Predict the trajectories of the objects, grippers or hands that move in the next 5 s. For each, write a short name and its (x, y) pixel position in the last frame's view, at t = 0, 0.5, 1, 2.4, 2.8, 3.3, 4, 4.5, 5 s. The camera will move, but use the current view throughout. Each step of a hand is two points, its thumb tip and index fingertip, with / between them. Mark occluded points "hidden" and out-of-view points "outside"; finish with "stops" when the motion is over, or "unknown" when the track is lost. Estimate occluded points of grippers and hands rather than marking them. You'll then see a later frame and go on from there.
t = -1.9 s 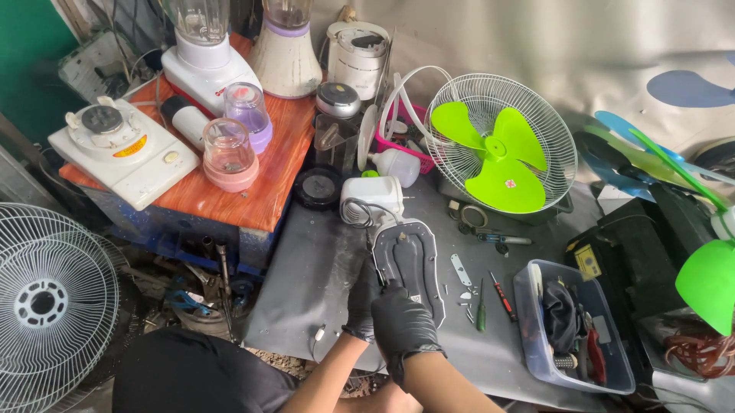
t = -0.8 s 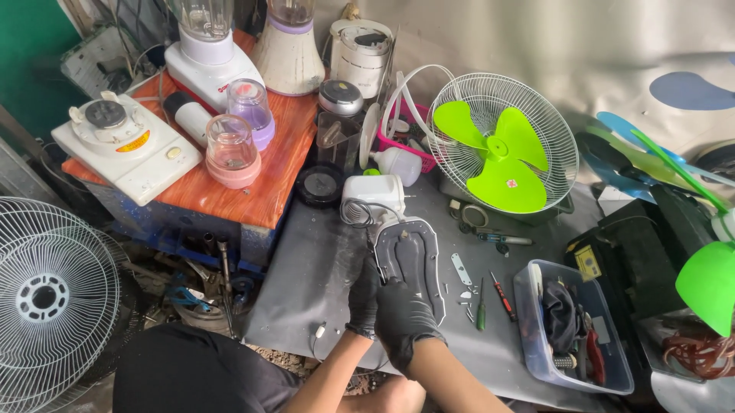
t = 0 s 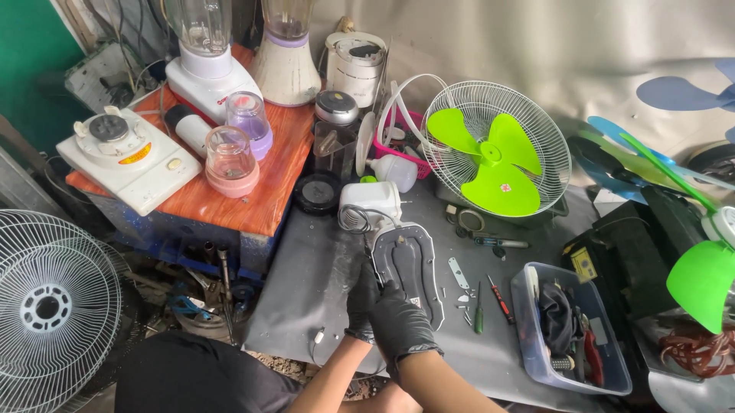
left hand: (387, 280)/(369, 258) (388, 287)/(368, 250) (387, 283)/(375, 262) (399, 282)/(373, 249) (395, 284)/(372, 245) (371, 263)/(385, 264) (396, 284)/(381, 260) (371, 266)/(382, 273) (384, 283)/(376, 261)
right hand: (395, 318)/(369, 268) (407, 309)/(398, 308) (389, 347)/(386, 318) (407, 316)/(400, 301) (405, 314)/(400, 299) (386, 352)/(376, 266) (384, 311)/(388, 306) (390, 301)/(386, 313) (378, 314)/(382, 309)

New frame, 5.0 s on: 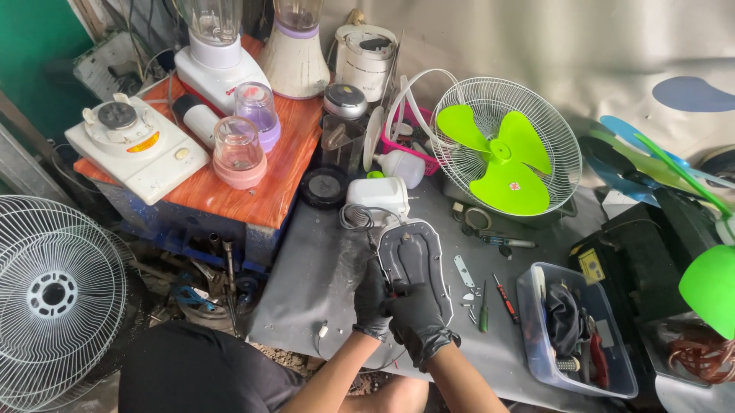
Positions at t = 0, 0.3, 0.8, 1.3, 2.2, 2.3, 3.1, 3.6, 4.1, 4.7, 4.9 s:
screwdriver with red-brown handle: (392, 291) (392, 281) (392, 286) (391, 287) (391, 284) (391, 285) (420, 292) (464, 290) (449, 304) (434, 304) (435, 305)
left hand: (390, 280)/(382, 257) (401, 279)/(385, 256) (387, 270)/(386, 265) (387, 273)/(382, 259) (372, 254)/(387, 270) (372, 254)/(390, 270) (396, 280)/(386, 251) (396, 289)/(398, 285) (386, 293)/(388, 286) (390, 314)/(388, 289) (390, 315)/(386, 291)
right hand: (384, 310)/(388, 306) (403, 310)/(393, 306) (393, 293)/(383, 305) (395, 302)/(386, 297) (395, 292)/(377, 303) (389, 285)/(379, 300) (413, 298)/(404, 287) (446, 286)/(448, 278) (435, 301)/(431, 294) (425, 303)/(420, 303) (425, 304)/(419, 305)

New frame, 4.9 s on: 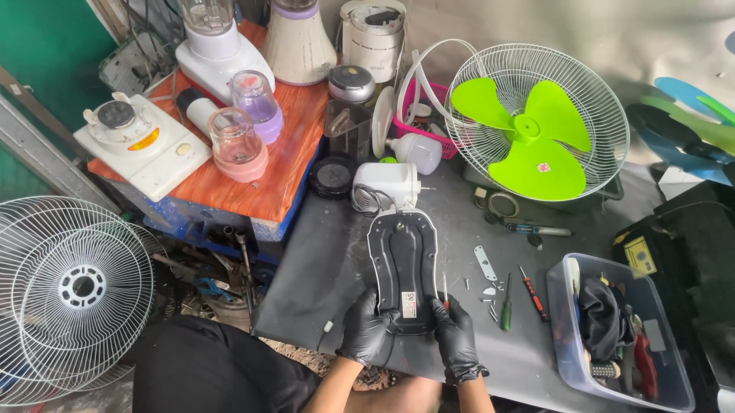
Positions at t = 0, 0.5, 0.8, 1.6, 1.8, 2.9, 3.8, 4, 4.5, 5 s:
left hand: (395, 313)/(392, 288) (386, 289)/(386, 277) (384, 288)/(388, 287) (416, 284)/(406, 270) (427, 288)/(408, 261) (414, 256)/(368, 229) (406, 220)/(402, 204) (404, 218)/(402, 207) (394, 234)/(406, 208) (407, 229)/(402, 202)

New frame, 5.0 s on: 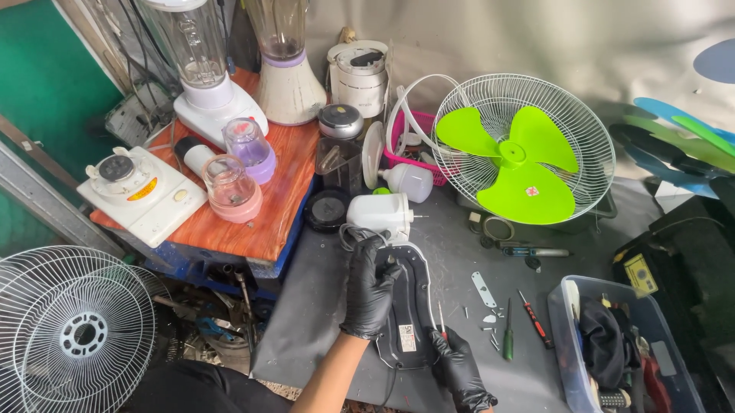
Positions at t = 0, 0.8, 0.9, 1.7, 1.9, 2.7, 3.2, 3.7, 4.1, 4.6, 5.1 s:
white wall fan body with black back cover: (402, 281) (395, 279) (394, 278) (394, 276) (393, 276) (394, 278) (393, 278) (392, 278) (380, 283) stops
screwdriver with red-brown handle: (443, 334) (443, 333) (443, 333) (450, 315) (447, 316) (448, 330) stops
flat metal mounting plate with keyhole: (483, 290) (483, 290) (483, 290) (483, 290) (483, 290) (479, 284) (470, 280) (456, 273) (397, 264) (388, 265) (392, 254)
left hand: (395, 262)/(388, 236) (404, 312)/(378, 280) (406, 315)/(382, 285) (400, 323)/(371, 291) (400, 323)/(366, 291) (401, 324)/(372, 295) (402, 323)/(374, 295) (406, 295)/(362, 253) (384, 269)/(369, 244) (380, 274)/(371, 244) (395, 280)/(379, 247)
right hand: (433, 333)/(429, 337) (430, 330)/(431, 340) (428, 327)/(438, 345) (449, 318)/(452, 300) (448, 316)/(446, 303) (483, 299)/(485, 286) (475, 294)/(476, 275) (472, 277)/(487, 258) (411, 264)/(422, 251) (408, 261)/(408, 255) (417, 268)/(418, 256)

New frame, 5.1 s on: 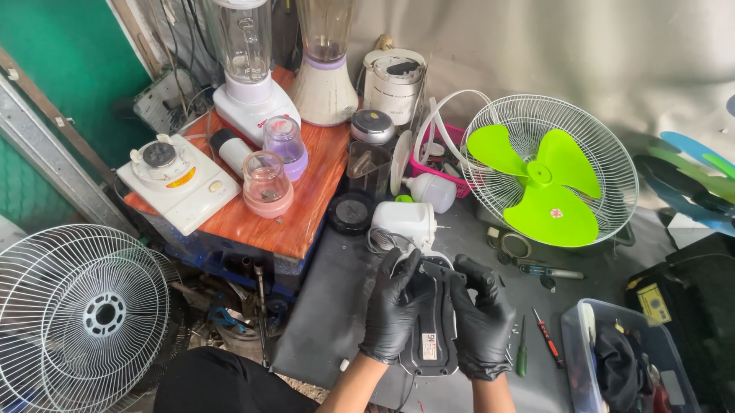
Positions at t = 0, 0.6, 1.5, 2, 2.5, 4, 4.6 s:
flat metal mounting plate with keyhole: (432, 262) (431, 265) (418, 280) (425, 270) (418, 271) stops
left hand: (430, 287)/(418, 253) (415, 284)/(417, 281) (402, 277)/(407, 284) (407, 281)/(402, 255) (406, 279)/(401, 257) (407, 282)/(402, 258) (401, 275)/(397, 267)
right hand: (456, 277)/(460, 266) (405, 293)/(421, 267) (431, 292)/(437, 267) (446, 275)/(452, 262) (439, 274)/(443, 259) (445, 277)/(451, 264) (445, 283)/(445, 275)

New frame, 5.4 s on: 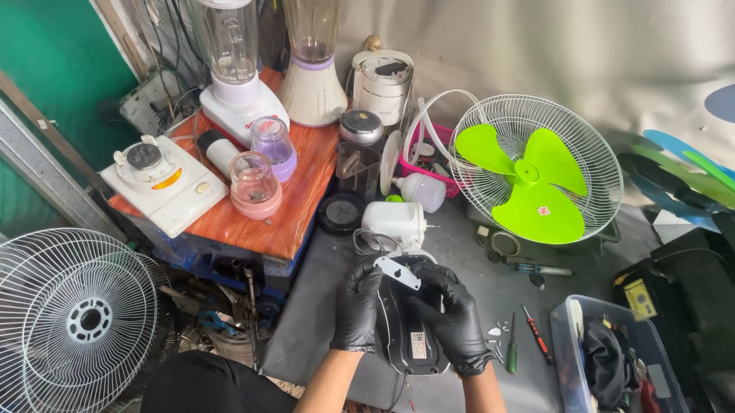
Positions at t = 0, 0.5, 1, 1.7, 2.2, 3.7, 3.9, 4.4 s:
flat metal mounting plate with keyhole: (397, 273) (406, 270) (402, 271) (407, 268) (409, 266) (407, 267) (407, 268) (414, 266)
left hand: (380, 271)/(382, 263) (386, 282)/(378, 257) (390, 277)/(385, 254) (390, 273)/(388, 249) (393, 272)/(395, 249) (397, 273)/(395, 248) (405, 270)/(398, 244) (400, 276)/(409, 249)
right hand: (412, 299)/(417, 275) (423, 287)/(423, 269) (426, 282)/(415, 269) (428, 276)/(430, 260) (425, 276)/(428, 257) (427, 277)/(423, 258) (427, 277)/(422, 258) (433, 274)/(439, 261)

